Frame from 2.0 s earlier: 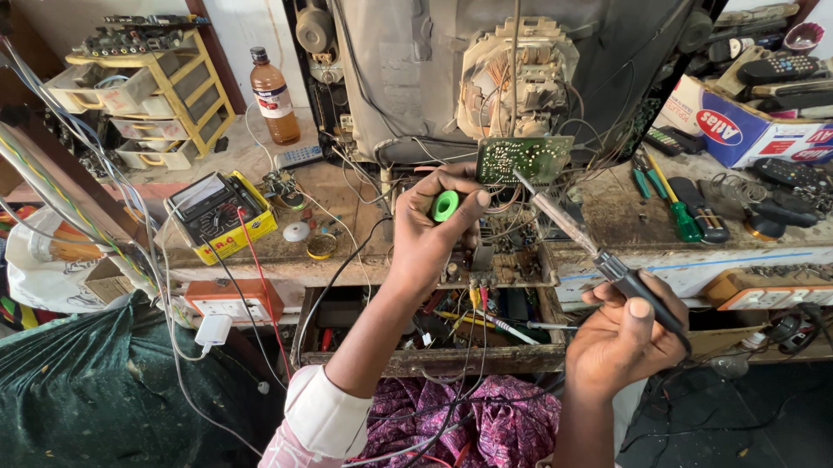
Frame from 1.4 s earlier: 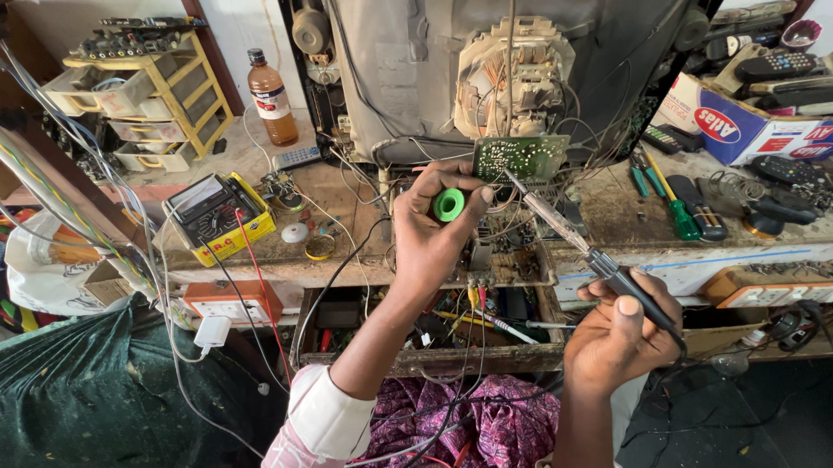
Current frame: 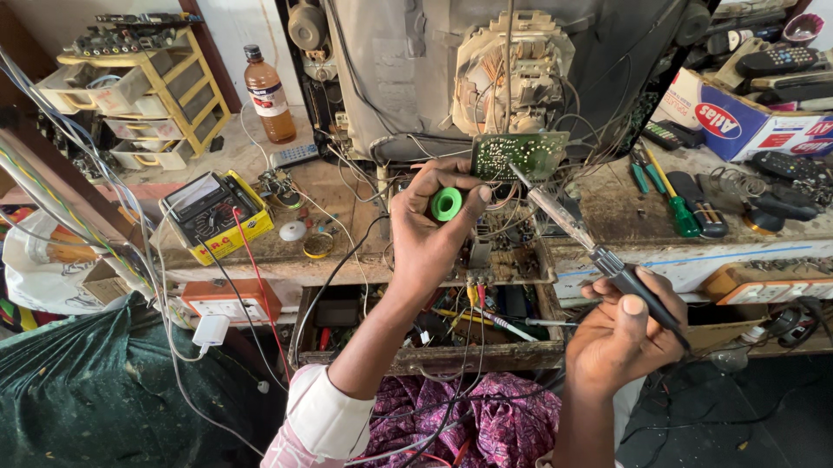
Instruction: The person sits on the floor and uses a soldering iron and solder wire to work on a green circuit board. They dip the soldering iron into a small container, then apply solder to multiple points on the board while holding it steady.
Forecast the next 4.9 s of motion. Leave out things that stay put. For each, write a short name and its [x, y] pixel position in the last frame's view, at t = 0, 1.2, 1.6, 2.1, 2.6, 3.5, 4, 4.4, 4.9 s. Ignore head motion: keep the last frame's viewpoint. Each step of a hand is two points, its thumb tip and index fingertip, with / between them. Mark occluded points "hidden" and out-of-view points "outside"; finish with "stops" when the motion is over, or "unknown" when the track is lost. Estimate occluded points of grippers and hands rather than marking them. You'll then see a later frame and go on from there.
green spool of solder wire: [446, 204] [445, 203] [444, 203] [445, 200] [447, 198] [391, 245] [375, 255] stops
left hand: [485, 193]/[481, 187] [483, 193]/[480, 188] [483, 192]/[479, 189] [482, 189]/[477, 183] [485, 187]/[481, 182] [426, 231]/[423, 222] [408, 239]/[404, 240] stops

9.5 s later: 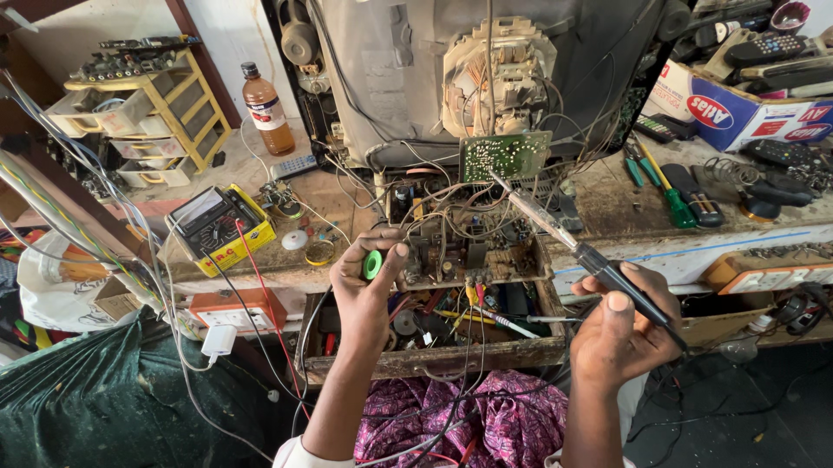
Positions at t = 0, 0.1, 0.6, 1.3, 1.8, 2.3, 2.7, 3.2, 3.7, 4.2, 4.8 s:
soldering iron with black handle: [582, 252] [582, 252] [582, 250] [586, 249] [585, 246] [584, 247] [582, 247] [584, 248] [589, 246] [582, 246] [627, 262]
right hand: [618, 298]/[627, 275] [618, 297]/[627, 276] [620, 295]/[629, 273] [625, 289]/[634, 268] [620, 288]/[629, 266] [618, 288]/[628, 266] [619, 291]/[629, 269] [621, 292]/[630, 270] [622, 292]/[632, 270] [620, 289]/[628, 268] [686, 304]/[682, 281]

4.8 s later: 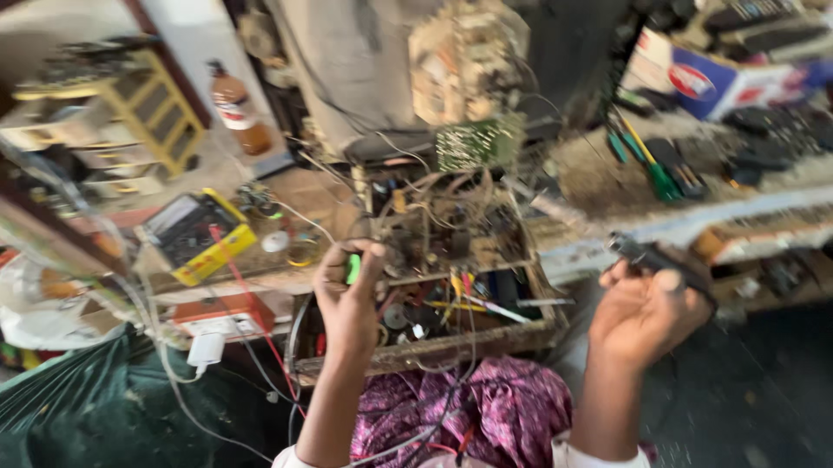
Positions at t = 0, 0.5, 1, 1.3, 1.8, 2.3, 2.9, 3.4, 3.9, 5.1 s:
soldering iron with black handle: [612, 243] [683, 251] [699, 236] [681, 247] [621, 201] [588, 197] [611, 202] [618, 189] [618, 191] [595, 202]
green spool of solder wire: [353, 269] [369, 282] [409, 296] [477, 305] [515, 293] [472, 270] [405, 192] stops
left hand: [380, 251]/[379, 254] [391, 269]/[383, 266] [446, 298]/[438, 292] [516, 315]/[510, 303] [564, 307]/[556, 294] [509, 270]/[506, 264] [436, 177]/[433, 175] stops
right hand: [671, 283]/[667, 259] [728, 282]/[711, 273] [752, 281]/[731, 267] [709, 306]/[734, 287] [601, 279]/[651, 255] [576, 250]/[609, 237] [663, 223]/[658, 209] [688, 211]/[676, 201] [684, 220]/[672, 207] [649, 236]/[656, 216]

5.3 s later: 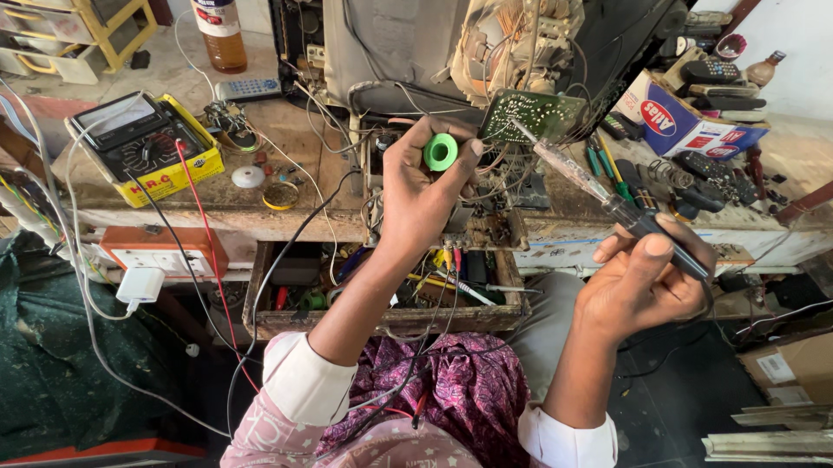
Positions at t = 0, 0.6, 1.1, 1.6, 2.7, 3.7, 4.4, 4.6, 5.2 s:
right hand: [660, 248]/[658, 230] [645, 257]/[664, 239] [658, 247]/[660, 231] [660, 243]/[659, 229] [671, 228]/[661, 216] [662, 242]/[659, 226] [657, 252]/[657, 234] [646, 250]/[651, 231] [631, 258]/[641, 235]

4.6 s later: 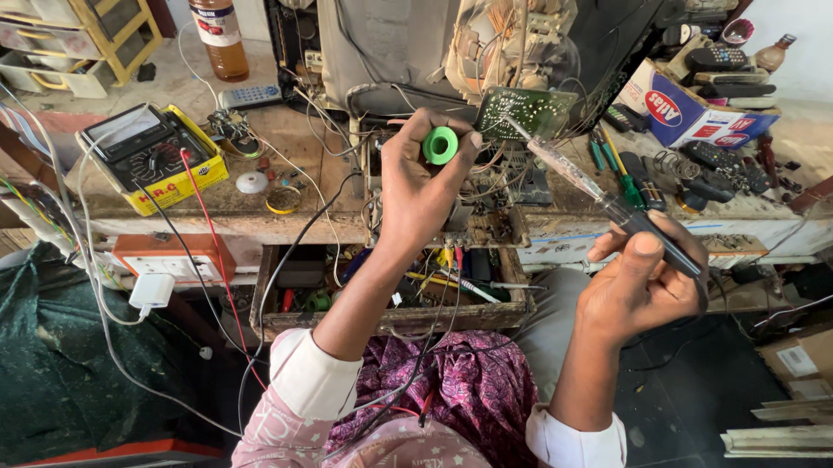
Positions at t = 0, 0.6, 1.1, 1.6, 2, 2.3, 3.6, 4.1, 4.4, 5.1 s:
right hand: [646, 243]/[653, 224] [630, 252]/[642, 228] [627, 252]/[641, 229] [635, 248]/[647, 228] [639, 248]/[648, 228] [634, 249]/[646, 228] [632, 252]/[647, 230] [629, 252]/[643, 230] [630, 257]/[646, 233] [634, 259]/[647, 235]

